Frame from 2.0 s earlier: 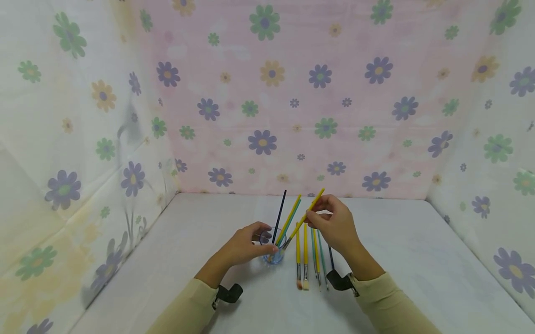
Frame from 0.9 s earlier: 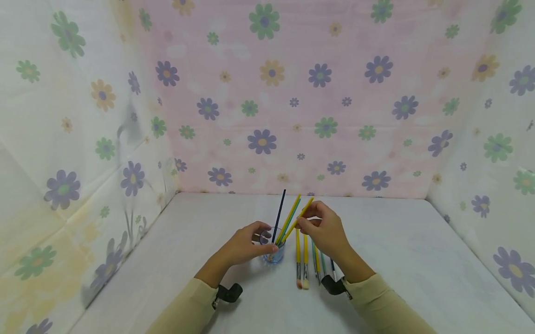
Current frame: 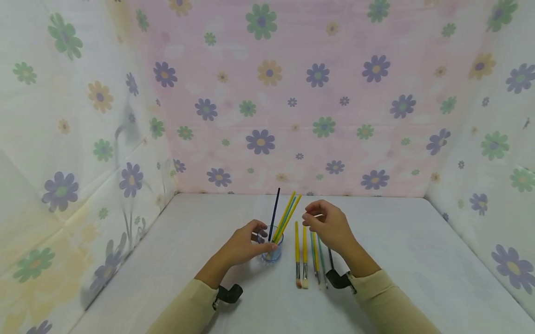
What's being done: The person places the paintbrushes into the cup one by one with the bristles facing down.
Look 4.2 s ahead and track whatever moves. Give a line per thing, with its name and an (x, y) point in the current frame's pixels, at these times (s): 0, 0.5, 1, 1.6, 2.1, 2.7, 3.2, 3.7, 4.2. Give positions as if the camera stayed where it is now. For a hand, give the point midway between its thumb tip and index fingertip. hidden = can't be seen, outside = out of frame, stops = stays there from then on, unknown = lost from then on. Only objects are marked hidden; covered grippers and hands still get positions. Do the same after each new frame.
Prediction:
right hand: (298, 213) (319, 204) (333, 218) (341, 236) (336, 242) (331, 244) (327, 243) (324, 245) (324, 246)

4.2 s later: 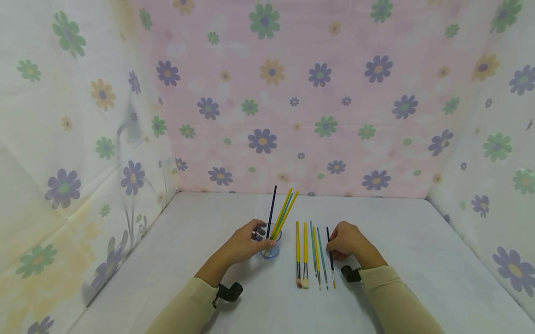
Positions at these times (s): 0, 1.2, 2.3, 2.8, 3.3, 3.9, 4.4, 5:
thin black paintbrush: (331, 256) (333, 255) (329, 242) (326, 233) (321, 226) (315, 213) (310, 209) (303, 213)
right hand: (325, 246) (325, 244) (322, 230) (320, 220) (317, 213) (313, 206) (310, 204) (303, 207)

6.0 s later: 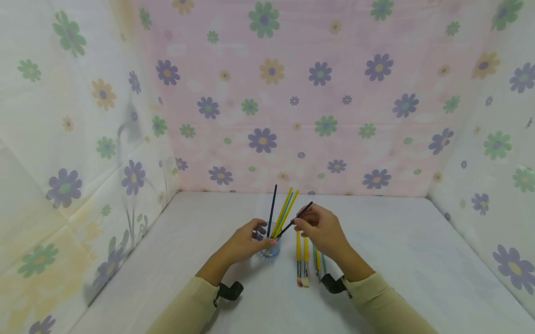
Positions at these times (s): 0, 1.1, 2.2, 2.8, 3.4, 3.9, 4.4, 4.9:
thin teal paintbrush: (324, 261) (324, 261) (324, 261) (324, 261) (325, 257) (327, 256) (327, 254) (327, 249)
right hand: (290, 220) (288, 223) (319, 221) (318, 240) (317, 246) (318, 245) (318, 241) (318, 232)

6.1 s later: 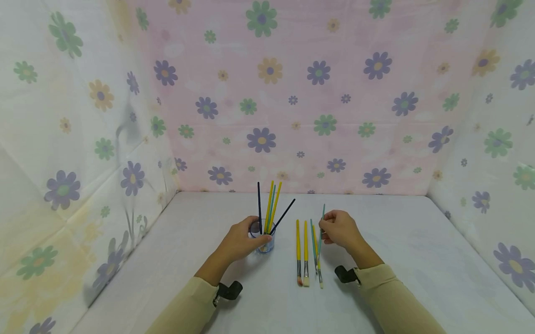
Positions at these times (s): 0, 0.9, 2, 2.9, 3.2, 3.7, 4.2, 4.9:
thin teal paintbrush: (320, 238) (314, 224) (298, 213) (289, 222) (287, 226) (286, 230) (285, 229) (283, 222)
right hand: (316, 222) (311, 209) (299, 206) (289, 216) (285, 222) (285, 223) (295, 210) (301, 216)

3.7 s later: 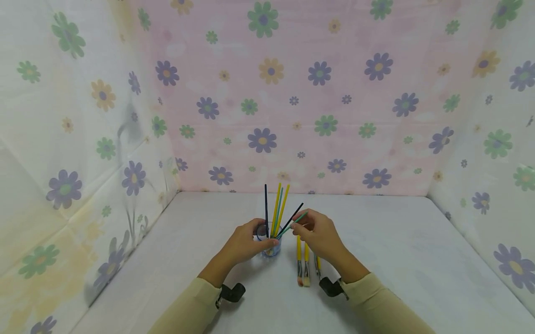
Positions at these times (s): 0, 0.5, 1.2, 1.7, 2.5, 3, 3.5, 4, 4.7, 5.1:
slim yellow paintbrush: (318, 261) (318, 261) (318, 261) (318, 261) (318, 261) (319, 257) (319, 257) (319, 258) (321, 254) (317, 246)
right hand: (286, 223) (296, 211) (302, 216) (305, 227) (305, 243) (308, 246) (311, 247) (311, 249) (312, 241) (310, 231)

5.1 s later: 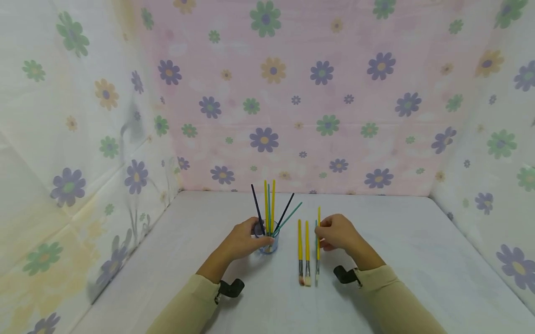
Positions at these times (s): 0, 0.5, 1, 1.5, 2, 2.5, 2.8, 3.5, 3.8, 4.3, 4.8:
slim yellow paintbrush: (318, 246) (314, 237) (311, 234) (316, 213) (316, 206) (305, 211) (299, 218) (293, 226) (293, 227) (290, 223) (290, 223)
right hand: (311, 231) (308, 226) (307, 222) (310, 208) (310, 203) (300, 209) (296, 214) (288, 227) (288, 229) (294, 229) (300, 232)

